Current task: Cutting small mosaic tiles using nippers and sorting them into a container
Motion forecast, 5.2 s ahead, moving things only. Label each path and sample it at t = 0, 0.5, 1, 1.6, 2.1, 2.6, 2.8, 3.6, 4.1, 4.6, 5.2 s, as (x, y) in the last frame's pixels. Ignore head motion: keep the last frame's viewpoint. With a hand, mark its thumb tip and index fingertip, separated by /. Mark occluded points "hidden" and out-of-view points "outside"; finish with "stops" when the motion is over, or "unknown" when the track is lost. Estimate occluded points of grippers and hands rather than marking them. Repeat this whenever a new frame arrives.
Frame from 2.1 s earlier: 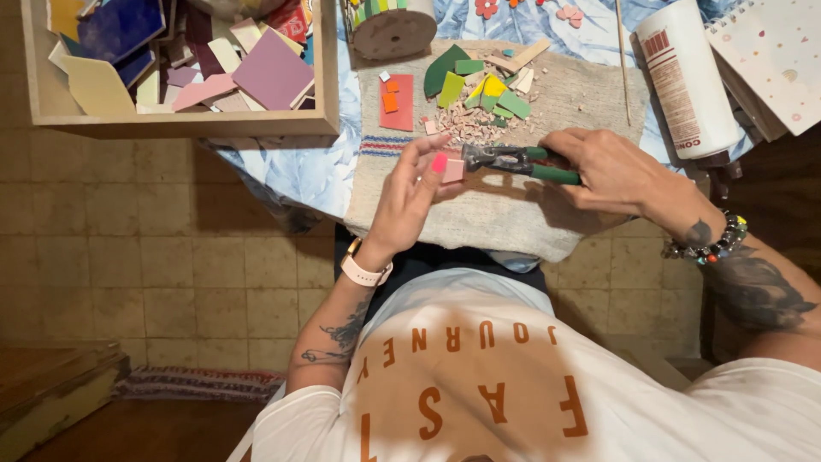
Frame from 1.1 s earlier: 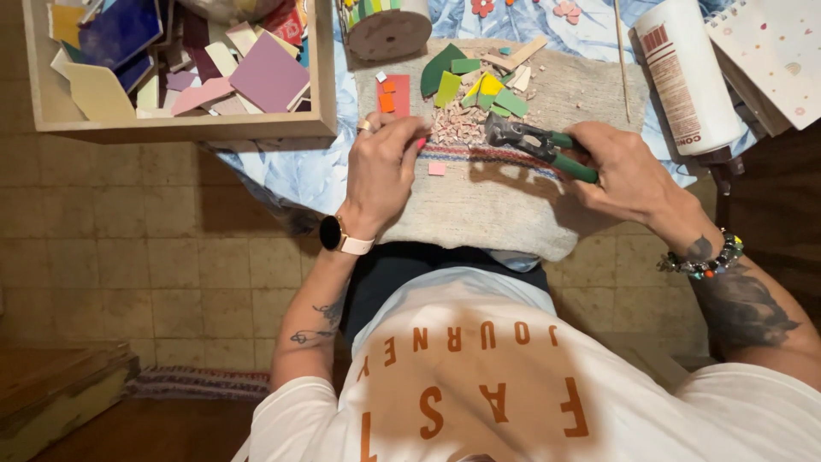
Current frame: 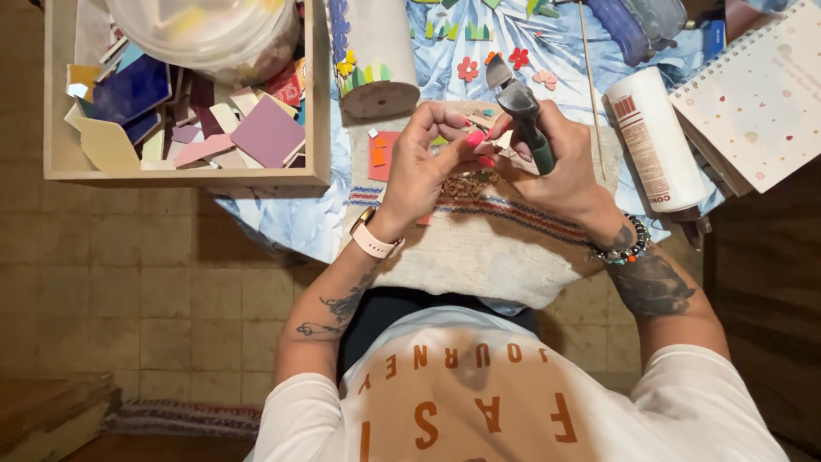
green-handled tile nippers: (523, 113) (501, 132) (518, 130) (509, 116) (500, 125) (512, 129) (510, 130) (506, 128) stops
tiny pink tile fragment: (482, 132) hidden hidden (450, 90) (450, 98) (459, 105) (461, 109) (457, 109) (460, 111) (462, 113) (459, 120)
left hand: (473, 133)/(460, 119) (479, 169)/(476, 162) (471, 160)/(470, 172) (441, 92)/(444, 119) (444, 95)/(442, 119) (448, 100)/(448, 124) (456, 108)/(450, 125) (452, 106)/(452, 124) (455, 109)/(451, 126) (455, 112)/(455, 127) (452, 118)/(464, 122)
right hand: (489, 154)/(503, 128) (493, 174)/(490, 144) (510, 170)/(509, 134) (519, 144)/(521, 113) (516, 149)/(513, 113) (529, 160)/(520, 128) (533, 161)/(518, 129) (527, 150)/(525, 131) (524, 152)/(518, 121) (528, 156)/(523, 130) (524, 156)/(516, 129)

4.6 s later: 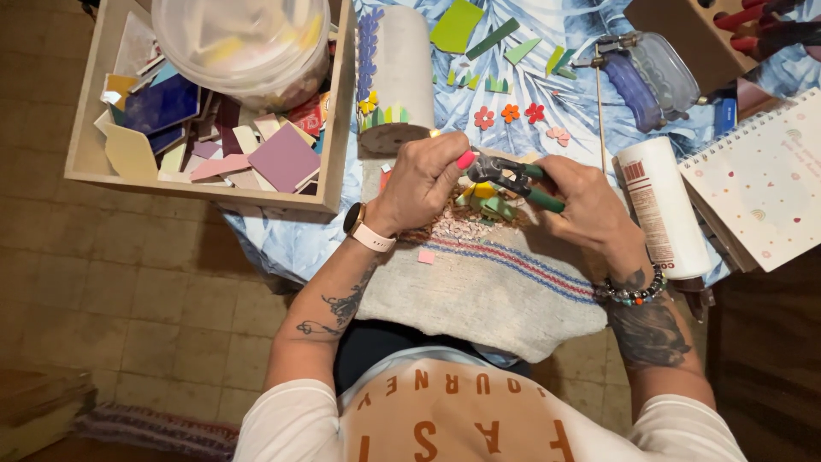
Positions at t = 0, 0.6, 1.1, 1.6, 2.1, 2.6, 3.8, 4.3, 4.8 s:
tiny pink tile fragment: (473, 157) (470, 163) (469, 169) (468, 171) (467, 175) (477, 160) (469, 170) (473, 161) (473, 162)
left hand: (467, 155)/(465, 169) (464, 160)/(474, 164) (460, 167)/(479, 164) (460, 171)/(480, 166) (458, 173)/(477, 172) (472, 162)/(468, 173) (463, 169)/(469, 176) (469, 161)/(468, 170) (467, 161)/(466, 172)

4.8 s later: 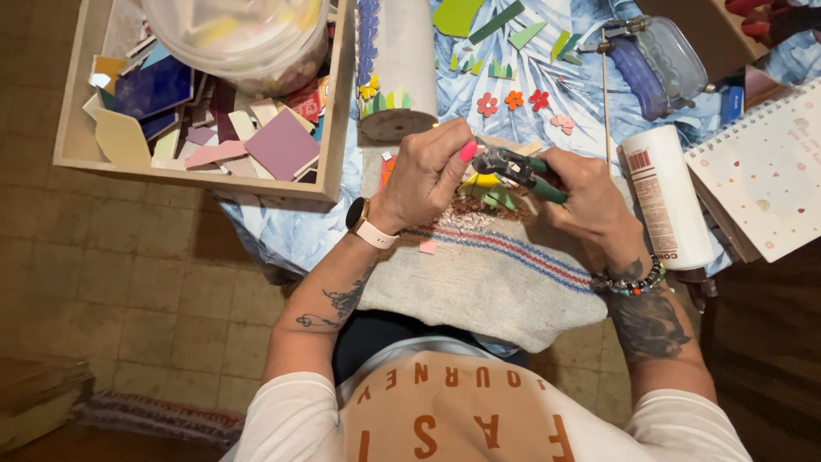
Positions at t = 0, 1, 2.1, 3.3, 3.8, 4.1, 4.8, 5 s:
left hand: (472, 146)/(470, 159) (465, 161)/(478, 164) (474, 151)/(474, 161) (464, 165)/(464, 174) (474, 153)/(472, 160) (466, 142)/(473, 147) (455, 146)/(480, 138) (454, 147)/(480, 143)
right hand: (536, 188)/(535, 173) (532, 199)/(524, 166) (538, 187)/(531, 166) (536, 200)/(525, 170) (536, 193)/(529, 168) (530, 196)/(525, 163) stops

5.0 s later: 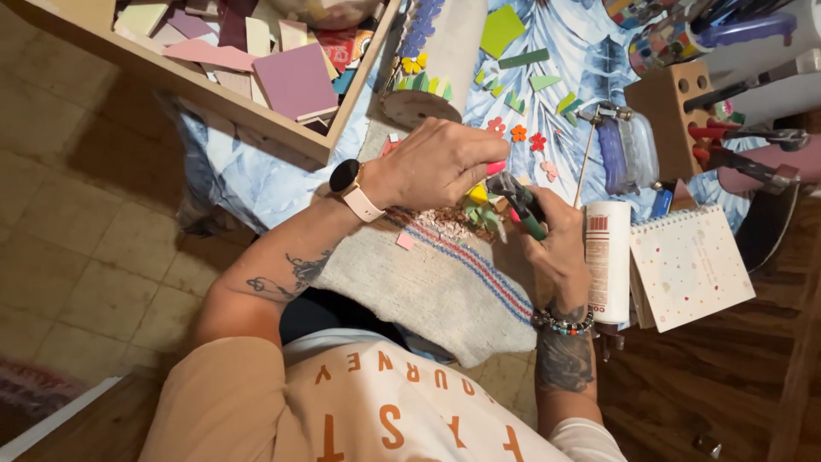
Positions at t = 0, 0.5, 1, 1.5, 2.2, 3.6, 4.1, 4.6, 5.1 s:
left hand: (490, 160)/(510, 165) (503, 158)/(523, 152) (496, 159)/(517, 160) (492, 160)/(516, 159) (499, 165)/(518, 155) (514, 171)/(515, 171) stops
right hand: (511, 216)/(515, 194) (518, 213)/(521, 196) (520, 215)/(525, 192) (527, 220)/(529, 208) (527, 222)/(528, 196) (528, 216)/(532, 202) (526, 226)/(530, 205) (525, 220)/(532, 207) (524, 220)/(536, 195)

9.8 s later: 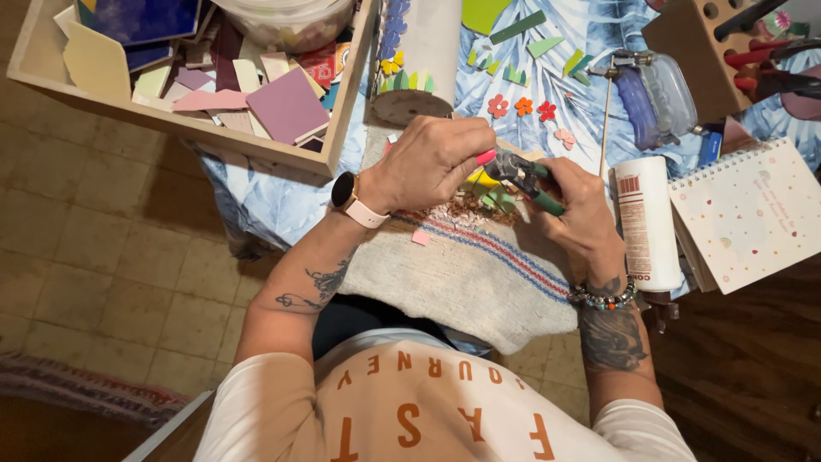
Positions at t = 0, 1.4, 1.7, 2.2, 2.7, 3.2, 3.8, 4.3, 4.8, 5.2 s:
green-handled tile nippers: (523, 176) (522, 172) (522, 173) (524, 171) (604, 170) (586, 170) (513, 256) (499, 262) stops
left hand: (482, 152)/(494, 159) (485, 139)/(482, 154) (483, 139)/(482, 156) (483, 139)/(483, 158) (529, 170)/(514, 193) (531, 170)/(522, 195) (495, 121)/(500, 124) (528, 164)/(518, 156) (517, 164)/(516, 160) (512, 166)/(513, 159)
right hand: (530, 194)/(533, 174) (523, 195)/(532, 168) (523, 194)/(530, 171) (525, 192)/(529, 177) (535, 193)/(555, 171) (524, 189)/(543, 167) (505, 283)/(537, 230) (517, 231)/(535, 209) (537, 209)/(537, 204) (571, 157)/(574, 154)

